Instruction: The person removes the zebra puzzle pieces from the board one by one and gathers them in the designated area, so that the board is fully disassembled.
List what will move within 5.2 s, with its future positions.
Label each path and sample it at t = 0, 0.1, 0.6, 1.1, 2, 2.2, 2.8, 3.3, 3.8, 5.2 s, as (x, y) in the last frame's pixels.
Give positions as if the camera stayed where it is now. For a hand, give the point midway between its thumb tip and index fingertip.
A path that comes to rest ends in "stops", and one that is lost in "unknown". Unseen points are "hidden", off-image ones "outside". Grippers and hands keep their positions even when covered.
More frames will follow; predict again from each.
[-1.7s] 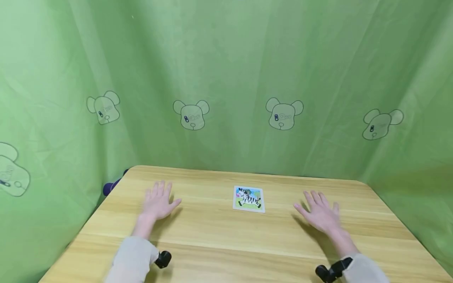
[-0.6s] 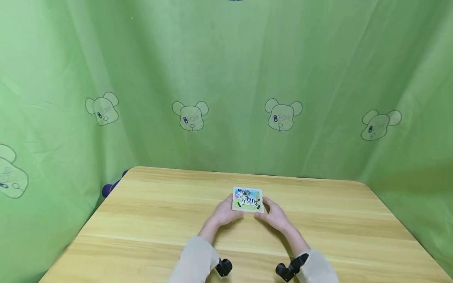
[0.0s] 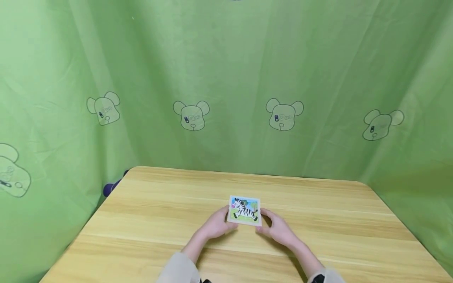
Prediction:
square wooden puzzle board: (245, 211) (243, 213) (242, 228) (242, 236) stops
blue corner piece with zebra ear: (236, 202) (235, 205) (232, 217) (233, 225) (232, 225) (232, 225) (233, 225) (233, 224) (234, 222) (275, 217)
blue edge piece with zebra mane: (245, 203) (243, 205) (242, 218) (242, 226) hidden hidden hidden hidden hidden (241, 225)
blue corner piece with green tree: (253, 204) (253, 207) (252, 219) (252, 228) hidden hidden hidden hidden hidden (253, 226)
piece with pink zebra muzzle: (236, 208) (234, 211) (231, 225) (232, 233) hidden hidden hidden hidden hidden hidden
center piece with zebra stripes: (245, 211) (243, 214) (241, 228) (242, 237) stops
edge piece with zebra rump and tail: (253, 212) (253, 215) (252, 229) (252, 239) hidden hidden hidden hidden hidden (253, 237)
green corner piece with front hoof: (235, 216) (234, 219) (231, 235) (231, 244) hidden hidden hidden hidden hidden hidden
left hand: (248, 214) (246, 216) (241, 231) (239, 242) (248, 252) stops
right hand: (268, 216) (267, 220) (267, 236) (269, 246) (244, 220) (243, 223) (242, 224) (243, 223) (243, 220) (287, 214)

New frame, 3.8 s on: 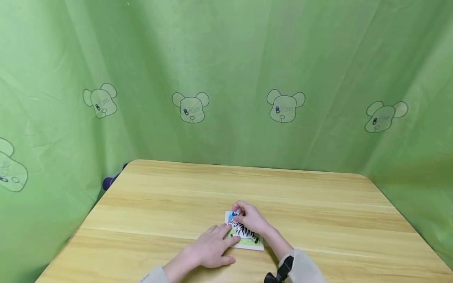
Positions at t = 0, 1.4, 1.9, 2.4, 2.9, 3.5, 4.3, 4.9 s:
blue corner piece with zebra ear: (234, 215) (276, 211) stops
blue edge piece with zebra mane: hidden (242, 218) (242, 218) (242, 217) (244, 218) (243, 217) (242, 217) (256, 207)
right hand: (244, 213) (287, 207) (269, 206) (254, 216) (254, 217) (254, 217) (253, 214) (268, 205)

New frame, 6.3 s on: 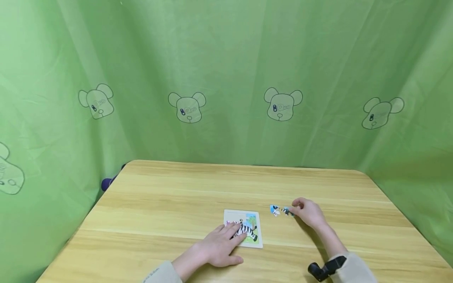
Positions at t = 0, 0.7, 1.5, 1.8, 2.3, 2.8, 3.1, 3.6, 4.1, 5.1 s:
blue corner piece with green tree: (251, 219) (251, 219) (251, 218) (252, 216) (259, 213) (297, 211) (305, 213) (301, 213) stops
right hand: (301, 205) (264, 215) (264, 218) (263, 217) (273, 210) (308, 208) (316, 210) (316, 210) (295, 207) (243, 224)

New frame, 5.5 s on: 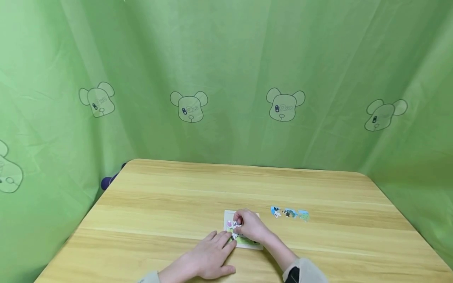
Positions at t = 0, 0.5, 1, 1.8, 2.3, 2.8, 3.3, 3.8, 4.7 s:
piece with pink zebra muzzle: (232, 226) (232, 225) (262, 217) (278, 223) stops
center piece with zebra stripes: hidden hidden (243, 229) (243, 229) (243, 229) (243, 229) (242, 229) (243, 227) (257, 224)
right hand: (245, 225) (246, 222) (274, 217) (291, 220) (283, 217) (259, 219) (253, 226) (253, 225) (268, 217)

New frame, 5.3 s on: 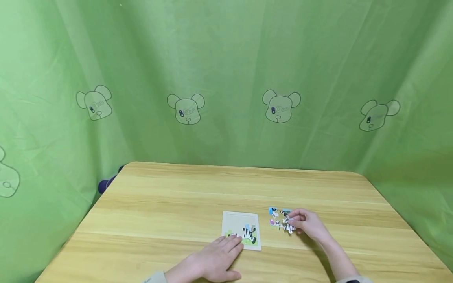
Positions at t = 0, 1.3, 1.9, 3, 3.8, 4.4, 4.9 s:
edge piece with zebra rump and tail: (249, 230) (249, 230) (249, 230) (249, 229) (283, 223) (304, 226) (303, 228)
right hand: (298, 219) (286, 216) (262, 222) (258, 224) (291, 220) (315, 224) (315, 224)

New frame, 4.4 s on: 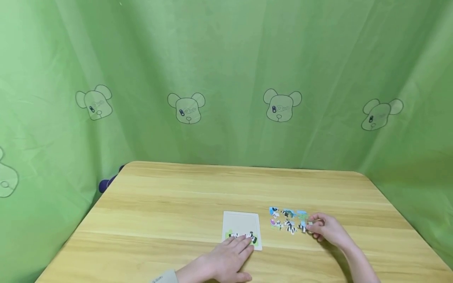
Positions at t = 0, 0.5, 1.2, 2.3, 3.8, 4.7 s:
green corner piece with front hoof: (230, 234) (230, 234) (230, 234) (230, 236) (231, 236) (271, 228)
right hand: (316, 224) (316, 224) (297, 222) (242, 233) (243, 230) (282, 223)

